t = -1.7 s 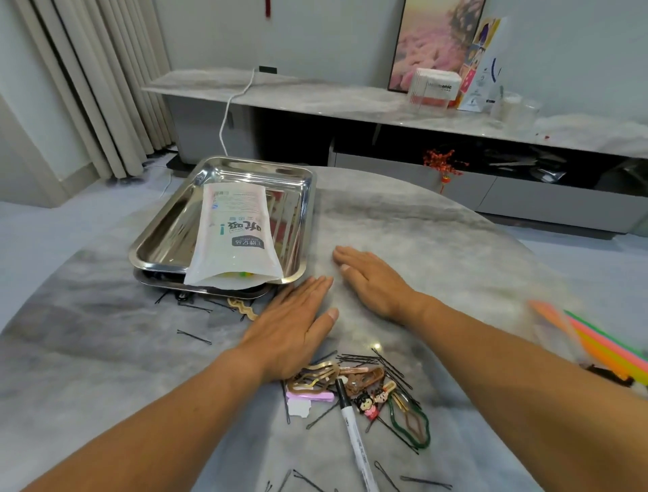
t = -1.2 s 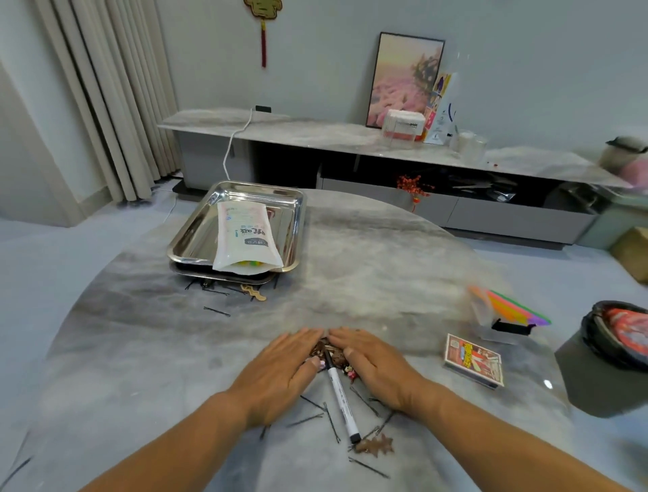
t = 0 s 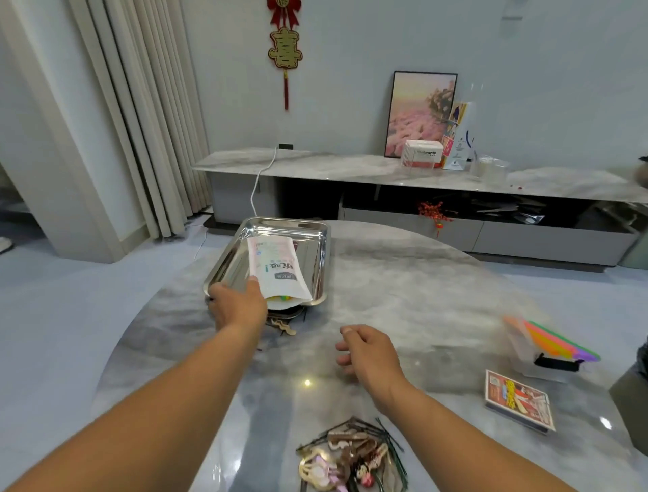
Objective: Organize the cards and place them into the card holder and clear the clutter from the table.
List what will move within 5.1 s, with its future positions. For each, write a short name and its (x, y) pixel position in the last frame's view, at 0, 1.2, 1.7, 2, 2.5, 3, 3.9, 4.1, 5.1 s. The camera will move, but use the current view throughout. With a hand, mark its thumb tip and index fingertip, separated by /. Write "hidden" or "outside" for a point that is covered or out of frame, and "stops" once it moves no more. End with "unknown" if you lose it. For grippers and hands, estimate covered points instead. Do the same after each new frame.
large steel tray: (273, 262) (397, 300) stops
white plastic straw packet: (277, 270) (410, 300) (403, 295) (401, 292) (404, 278) (409, 273) (410, 266) (408, 267) (403, 271)
left hand: (251, 277)/(224, 284) (395, 317)/(391, 313) (383, 316)/(373, 303) (382, 301)/(378, 293) (395, 280)/(405, 272) (399, 271)/(411, 262) (409, 252)/(411, 254) (400, 251)/(406, 252) (390, 254)/(390, 250)
right hand: (347, 330)/(338, 337) (460, 332)/(451, 337) (455, 314)/(454, 322) (432, 308)/(420, 321) (420, 280)/(428, 267) (425, 269)/(440, 276) (416, 255)/(419, 259) (416, 257)/(418, 262) (427, 262)/(429, 260)

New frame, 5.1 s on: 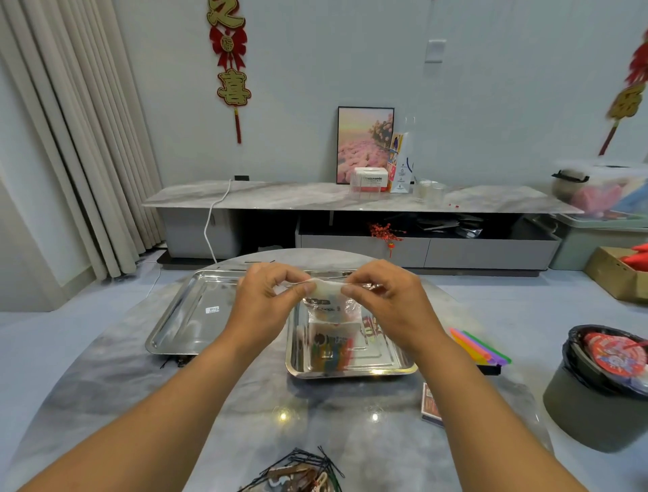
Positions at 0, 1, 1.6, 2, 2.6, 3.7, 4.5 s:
small steel tray with sticker: (206, 311) (206, 311) (206, 311) (206, 311) (208, 309) (353, 315) (356, 292)
white plastic straw packet: (329, 298) (337, 304) (333, 307) (333, 321) (330, 318) hidden hidden
left hand: (312, 284)/(312, 281) (333, 283)/(320, 286) (305, 309)/(297, 310) (276, 336)/(282, 330) (182, 385)/(197, 365) (261, 350)/(264, 330) (193, 320)/(169, 304)
right hand: (346, 289)/(347, 287) (350, 287)/(353, 290) (363, 311)/(364, 309) (367, 354)/(354, 352) (274, 355)/(274, 340) (382, 329)/(390, 322) (234, 320)/(263, 304)

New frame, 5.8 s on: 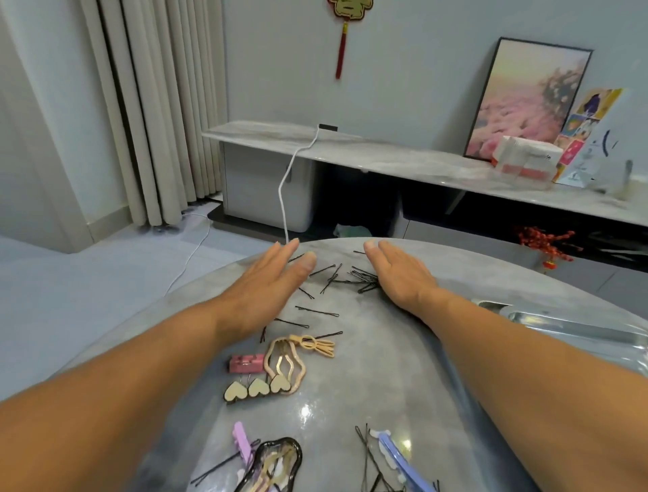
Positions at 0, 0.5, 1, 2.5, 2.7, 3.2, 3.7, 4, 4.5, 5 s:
small steel tray with sticker: (582, 345) (582, 345) (582, 345) (582, 345) (582, 345) (582, 345) (582, 345) (582, 345) (582, 345) (563, 415)
pink hair clip: (246, 363) (246, 363) (212, 423) hidden hidden hidden hidden hidden hidden hidden
left hand: (313, 252)/(301, 233) (329, 255)/(325, 245) (309, 330)/(324, 308) unknown
right hand: (370, 244)/(374, 263) (345, 264)/(340, 252) (325, 346)/(303, 324) unknown

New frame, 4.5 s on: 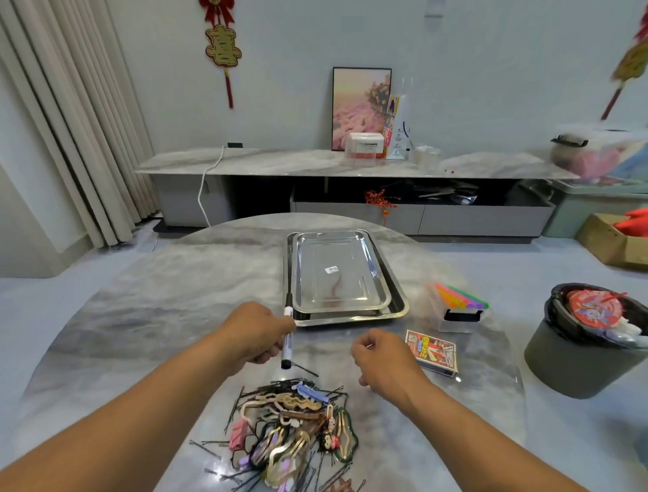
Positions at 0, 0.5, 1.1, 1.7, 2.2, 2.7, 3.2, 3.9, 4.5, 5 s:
small steel tray with sticker: (338, 271) (331, 270) (328, 210) (235, 268) (225, 290) (226, 296) stops
white plastic straw packet: hidden hidden (333, 276) (333, 276) (333, 276) (319, 272) (347, 275) (368, 272) stops
white marker with black cap: (288, 331) (286, 290) (304, 278) (302, 287) (301, 296) stops
bunch of colorful straws: (459, 297) (459, 297) (459, 297) (459, 297) (459, 297) (459, 297) (459, 297) (481, 309) (422, 278) (371, 251)
left hand: (291, 323)/(284, 337) (284, 291)/(279, 296) (307, 272)/(298, 271) (201, 290)/(203, 301) (180, 305)/(183, 308) (262, 304)/(262, 278) (300, 320)/(298, 312) (419, 300)/(430, 308) (441, 278)/(459, 291) (396, 245)/(410, 266)
right hand: (358, 343)/(354, 348) (375, 297)/(378, 298) (370, 230)/(363, 230) (287, 271)/(278, 285) (276, 305)/(283, 306) (306, 296)/(325, 278) (343, 294)/(360, 286) (427, 269)/(430, 261) (458, 283)/(452, 283) (382, 273)/(374, 275)

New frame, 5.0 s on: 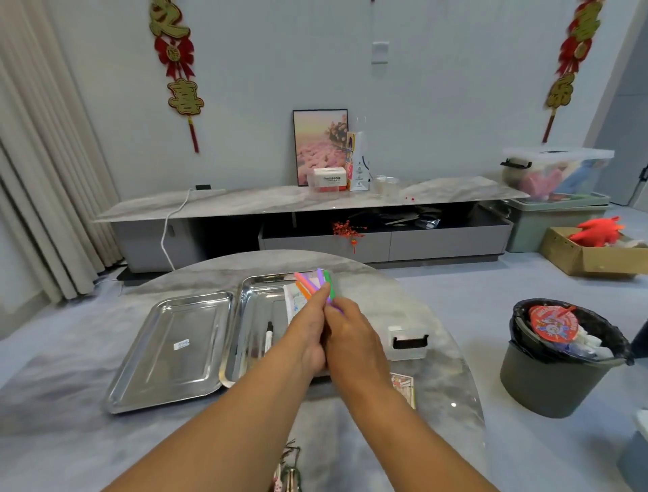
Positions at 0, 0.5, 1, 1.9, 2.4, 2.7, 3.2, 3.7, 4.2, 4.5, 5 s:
white plastic straw packet: (295, 304) (295, 304) (299, 315) (310, 286) (306, 324) (304, 328) (303, 334) stops
bunch of colorful straws: (316, 289) (262, 317) (276, 334) (266, 331) (270, 337) (272, 341) (259, 343) (256, 351) stops
transparent storage box: (403, 336) (403, 336) (403, 336) (403, 336) (403, 336) (403, 336) (403, 336) (403, 336) (393, 326) (386, 319) (375, 309)
pile of hair clips and bobby pins: (288, 470) (288, 470) (288, 470) (288, 470) (288, 470) (288, 470) (288, 470) (288, 470) (288, 470) (288, 470) (243, 485)
left hand: (336, 283)/(351, 303) (277, 327)/(274, 331) (273, 343)/(272, 321) (290, 355)/(281, 337) (284, 350)/(280, 331) (276, 351)/(276, 326) (265, 354)/(264, 324) (222, 415)/(226, 371) (181, 428)/(189, 380) outside/(216, 419) outside
right hand: (317, 314)/(311, 316) (313, 344)/(306, 331) (307, 339)/(315, 333) (316, 303)/(316, 300) (328, 350)/(325, 336) (325, 352)/(324, 339) (345, 363)/(341, 343) (376, 406)/(368, 380) (383, 352)/(377, 328) (386, 353)/(387, 329) (374, 330)/(374, 322)

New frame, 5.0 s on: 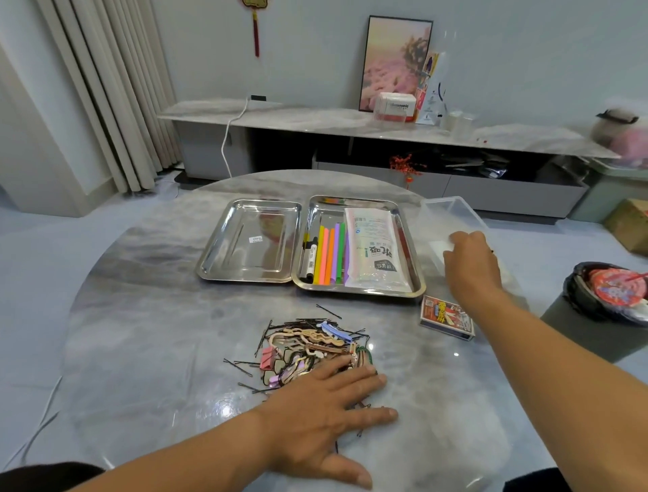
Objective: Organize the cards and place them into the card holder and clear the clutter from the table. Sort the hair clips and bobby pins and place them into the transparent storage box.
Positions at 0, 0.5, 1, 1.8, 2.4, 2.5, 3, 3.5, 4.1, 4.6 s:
transparent storage box: (458, 233) (427, 238) (389, 230) (350, 337) (289, 441) (287, 428) (277, 431) (272, 423) stops
pile of hair clips and bobby pins: (309, 357) (305, 348) (297, 336) (289, 339) (294, 336) stops
pink hair clip: (267, 358) (267, 358) (267, 358) (267, 358) (267, 358) (267, 358) (267, 358) (271, 358) (276, 358) (278, 447)
gold hair clip: (317, 368) (317, 368) (317, 368) (317, 368) (317, 368) (317, 368) (317, 368) (304, 335) (307, 321) (306, 382)
left hand: (369, 469)/(398, 401) (367, 401)/(381, 355) (381, 400)/(394, 361) (295, 387)/(308, 339) (253, 346)/(262, 313) (250, 348)/(260, 315) (240, 356)/(261, 332) (251, 340)/(249, 335) (281, 375)/(286, 352) (269, 408)/(286, 378)
right hand: (457, 251)/(455, 245) (427, 258)/(427, 247) (402, 244)/(399, 232) (391, 341)/(395, 340) (346, 452)/(351, 448) (342, 452)/(342, 447) (313, 432)/(313, 424) (311, 349)/(293, 322) (306, 314)/(308, 309) (307, 386)/(306, 373)

